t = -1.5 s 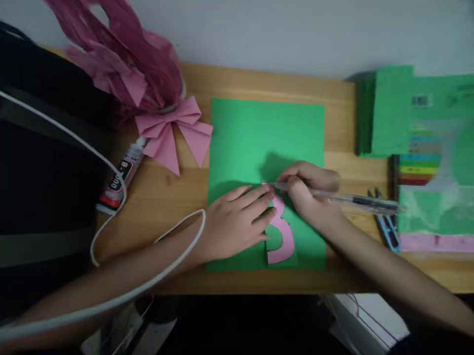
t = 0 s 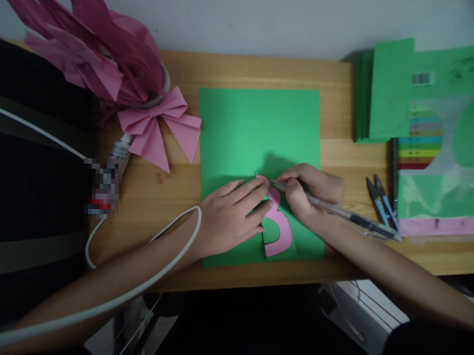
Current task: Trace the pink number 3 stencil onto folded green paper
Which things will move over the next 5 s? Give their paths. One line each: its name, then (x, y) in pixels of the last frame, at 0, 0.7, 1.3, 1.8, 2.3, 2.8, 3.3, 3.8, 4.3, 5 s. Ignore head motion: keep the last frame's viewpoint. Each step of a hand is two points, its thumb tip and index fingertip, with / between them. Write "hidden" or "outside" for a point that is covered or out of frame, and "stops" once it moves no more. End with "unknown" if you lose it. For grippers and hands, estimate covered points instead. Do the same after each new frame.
clear gel pen: (335, 209) (339, 214) (343, 217) (348, 220) (349, 223) (349, 222) (350, 226) (351, 234) (353, 235) (356, 239)
left hand: (263, 224)/(270, 203) (262, 223)/(272, 203) (264, 223)/(271, 202) (260, 213)/(272, 204) (262, 213)/(271, 205) (259, 215)/(273, 206) (258, 215)/(274, 207) (259, 215)/(274, 207) (251, 217)/(273, 212) (251, 217)/(273, 212)
right hand: (290, 179)/(277, 186) (292, 183)/(281, 192) (296, 186)/(283, 195) (299, 188)/(286, 197) (301, 191)/(289, 199) (301, 190)/(289, 200) (303, 194)/(290, 200) (304, 198)/(292, 205) (305, 200)/(291, 206) (305, 203)/(292, 211)

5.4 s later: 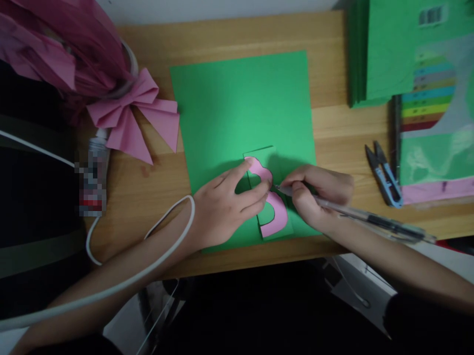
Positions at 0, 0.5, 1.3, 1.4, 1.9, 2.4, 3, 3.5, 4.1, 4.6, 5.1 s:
clear gel pen: (353, 213) (352, 216) (358, 252) (359, 257) (325, 268) (339, 249) (349, 202) (348, 206) (352, 211) (357, 220) (360, 230)
left hand: (245, 200)/(268, 193) (246, 200)/(268, 193) (260, 224)/(267, 192) (259, 225)/(267, 191) (270, 234)/(268, 194) (271, 226)/(271, 206) (266, 223)/(272, 206) (265, 224)/(272, 206) (265, 223)/(274, 204) stops

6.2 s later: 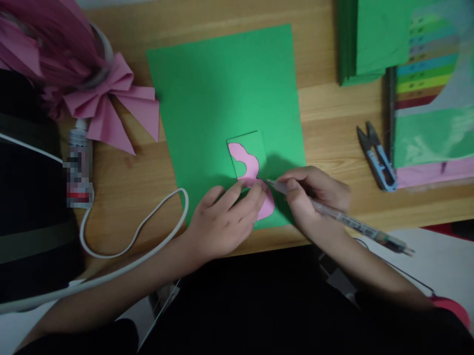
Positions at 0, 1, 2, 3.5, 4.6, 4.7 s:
clear gel pen: (338, 216) (342, 227) (346, 240) (346, 248) (348, 256) (348, 257)
left hand: (253, 210)/(263, 191) (253, 211)/(266, 194) (253, 209)/(266, 195) (257, 208)/(266, 199) (253, 209)/(267, 202) (254, 210)/(268, 203)
right hand: (289, 182)/(279, 188) (292, 189)/(281, 194) (296, 200)/(284, 202) (298, 205)/(287, 208) (298, 211)/(287, 213) (298, 212)/(287, 215)

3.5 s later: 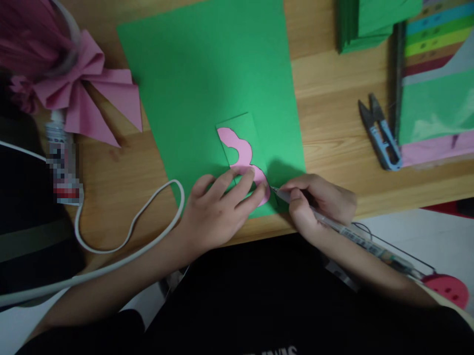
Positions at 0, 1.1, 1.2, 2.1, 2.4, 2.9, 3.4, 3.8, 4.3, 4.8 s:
clear gel pen: (344, 232) (346, 239) (346, 240) (346, 243) (345, 245) (344, 248) (344, 247) (343, 247) (343, 251) (333, 262)
left hand: (252, 196)/(261, 186) (249, 197)/(263, 190) (250, 198)/(263, 190) (239, 199)/(264, 193) (239, 200)/(267, 193) (238, 199)/(264, 194) (235, 202)/(265, 194) (236, 201)/(264, 195) (236, 201)/(263, 198) (243, 204)/(260, 200)
right hand: (294, 191)/(282, 194) (294, 197)/(282, 199) (294, 197)/(282, 201) (294, 197)/(283, 200) (296, 199)/(283, 204) (295, 203)/(283, 208) (295, 201)/(285, 205) (295, 201)/(284, 204) (295, 205)/(282, 210) (290, 213)/(277, 220)

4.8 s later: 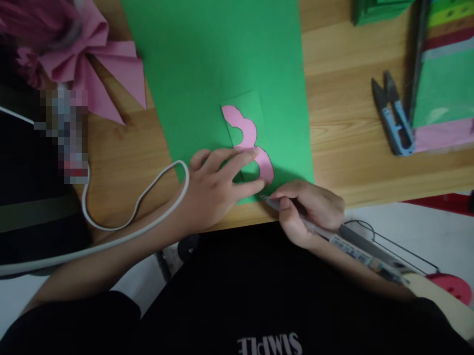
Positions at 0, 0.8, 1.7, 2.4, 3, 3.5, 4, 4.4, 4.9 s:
clear gel pen: (333, 240) (313, 236) (313, 235) (317, 234) (331, 230) (339, 227) (347, 224) stops
right hand: (291, 194)/(278, 201) (267, 199)/(257, 204) (267, 198)/(258, 204) (271, 197)/(260, 202) (281, 193)/(268, 197) (287, 189)/(274, 196) (294, 186)/(280, 192) (295, 184)/(281, 187) (294, 184)/(282, 193)

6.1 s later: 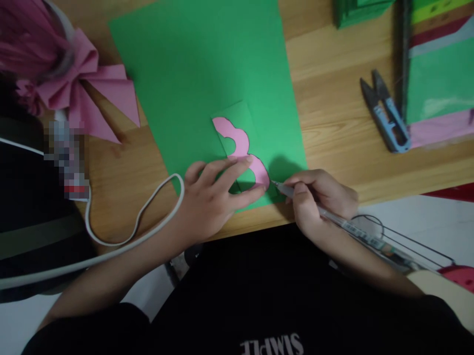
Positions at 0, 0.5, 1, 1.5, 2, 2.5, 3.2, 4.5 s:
clear gel pen: (345, 226) (310, 231) (304, 240) (308, 248) (304, 240) (301, 241) (300, 241) (349, 192)
left hand: (239, 193)/(263, 187) (246, 195)/(259, 189) (230, 194)/(240, 168) (227, 190)/(238, 162) stops
right hand: (297, 184)/(285, 187) (272, 197)/(263, 184) (267, 193)/(259, 186) (265, 192)/(258, 186) (264, 189)/(258, 184) (264, 190)/(256, 185) (263, 188)/(254, 186) (267, 159)/(268, 149)

